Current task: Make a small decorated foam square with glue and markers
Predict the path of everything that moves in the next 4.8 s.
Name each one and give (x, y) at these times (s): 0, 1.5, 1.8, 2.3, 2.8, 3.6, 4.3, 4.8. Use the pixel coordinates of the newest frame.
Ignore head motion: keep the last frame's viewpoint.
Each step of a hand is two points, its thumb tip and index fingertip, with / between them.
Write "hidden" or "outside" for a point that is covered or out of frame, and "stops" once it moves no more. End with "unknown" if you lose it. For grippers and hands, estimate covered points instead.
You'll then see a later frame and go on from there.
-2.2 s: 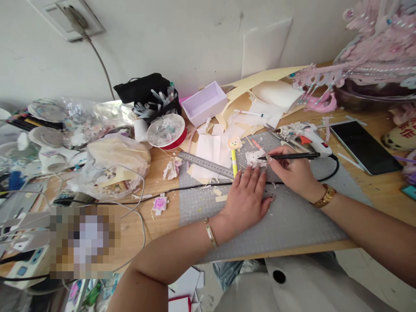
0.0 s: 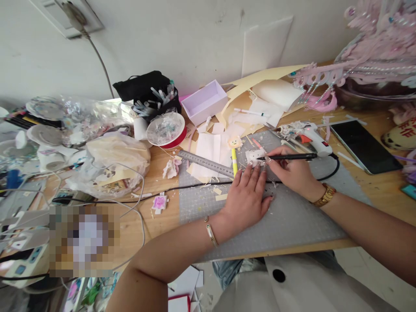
black pen: (287, 157) (288, 156) (291, 155) (296, 151) (297, 155) (288, 158) (289, 157) (291, 156)
right hand: (268, 159)/(268, 158) (270, 158)/(270, 158) (272, 157)/(271, 157) (272, 151)/(274, 149) (272, 153)/(274, 152) (268, 160)/(268, 160) (268, 158)/(271, 160) (270, 157)/(272, 159)

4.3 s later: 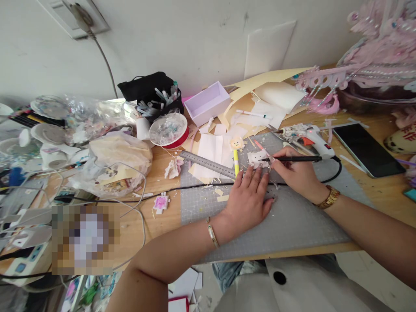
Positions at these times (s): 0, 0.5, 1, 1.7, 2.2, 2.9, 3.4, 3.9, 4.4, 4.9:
black pen: (292, 159) (294, 158) (301, 157) (313, 154) (266, 119) (247, 123) stops
yellow highlighter: (236, 162) (236, 162) (236, 162) (238, 160) (237, 157) (250, 169) (286, 160) (301, 164) (294, 180) (293, 161)
yellow highlighter cap: hidden hidden hidden hidden hidden hidden (260, 174) (272, 180) (265, 176) (260, 173)
left hand: (275, 200)/(267, 174) (275, 200)/(266, 174) (274, 200)/(267, 174) (245, 174)/(233, 172) (237, 168)/(229, 171) (257, 170)/(248, 179) (264, 180)/(254, 184) (284, 186)/(260, 198) (268, 177)/(259, 171) (263, 178)/(249, 179)
right hand: (271, 159)/(273, 162) (272, 159)/(274, 161) (276, 155)/(278, 156) (297, 146)/(296, 133) (271, 125)/(274, 124) (252, 137)/(261, 147) (282, 152)/(285, 160) (281, 159)/(295, 173) (278, 165)/(281, 177) (279, 174)/(272, 163)

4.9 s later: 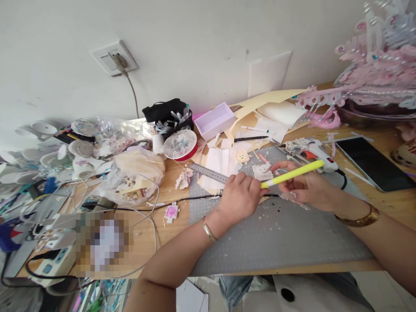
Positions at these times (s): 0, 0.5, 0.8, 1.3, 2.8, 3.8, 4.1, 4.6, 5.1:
yellow highlighter: (292, 174) (330, 153) (316, 158) (293, 166) (287, 164) (289, 164) (291, 163) (288, 163) (288, 170)
yellow highlighter cap: (264, 185) (266, 182) (245, 173) (237, 176) hidden hidden hidden hidden hidden
left hand: (267, 190)/(254, 190) (263, 183)/(257, 198) (244, 176)/(239, 177) (266, 196)/(258, 182) (280, 210)/(265, 180) stops
right hand: (280, 186)/(274, 176) (314, 141)/(326, 159) (299, 150)/(307, 161) (278, 163)/(283, 165) (275, 165)/(275, 166) (277, 163)/(280, 166) (278, 162)/(280, 165) (275, 164)/(276, 165) (276, 169)/(276, 168)

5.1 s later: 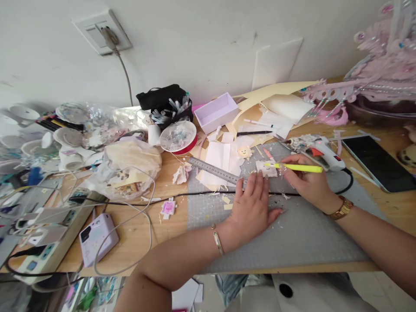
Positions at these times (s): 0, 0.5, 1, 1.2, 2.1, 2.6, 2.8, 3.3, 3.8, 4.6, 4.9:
yellow highlighter: (294, 167) (296, 169) (299, 165) (300, 164) (300, 166) (301, 167) (304, 164) (300, 166) stops
right hand: (281, 166)/(281, 165) (281, 168)/(283, 169) (283, 166)/(285, 167) (284, 164)/(286, 166) (286, 163)/(290, 166) (285, 165)/(289, 168) (286, 164)/(290, 168) (284, 166)/(288, 169) (288, 164)/(290, 166) stops

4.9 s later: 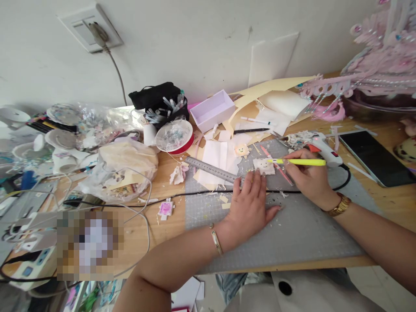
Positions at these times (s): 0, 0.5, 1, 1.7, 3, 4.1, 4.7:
yellow highlighter: (297, 161) (299, 161) (293, 165) (292, 164) (290, 167) (293, 165) (294, 162)
right hand: (283, 160)/(285, 163) (284, 160)/(288, 162) (277, 164)/(279, 165) (278, 164)/(280, 165) (277, 167)/(277, 168) (278, 164)/(282, 167) (278, 162)/(283, 165)

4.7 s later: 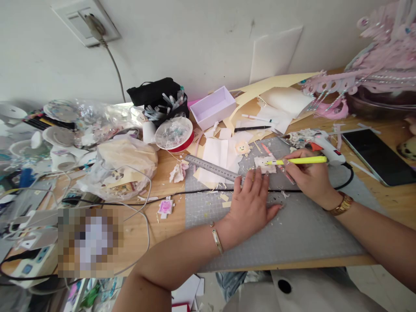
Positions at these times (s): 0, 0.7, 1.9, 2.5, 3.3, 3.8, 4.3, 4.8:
yellow highlighter: (297, 160) (301, 159) (303, 159) (301, 159) (289, 162) (290, 166) (295, 165) (297, 163)

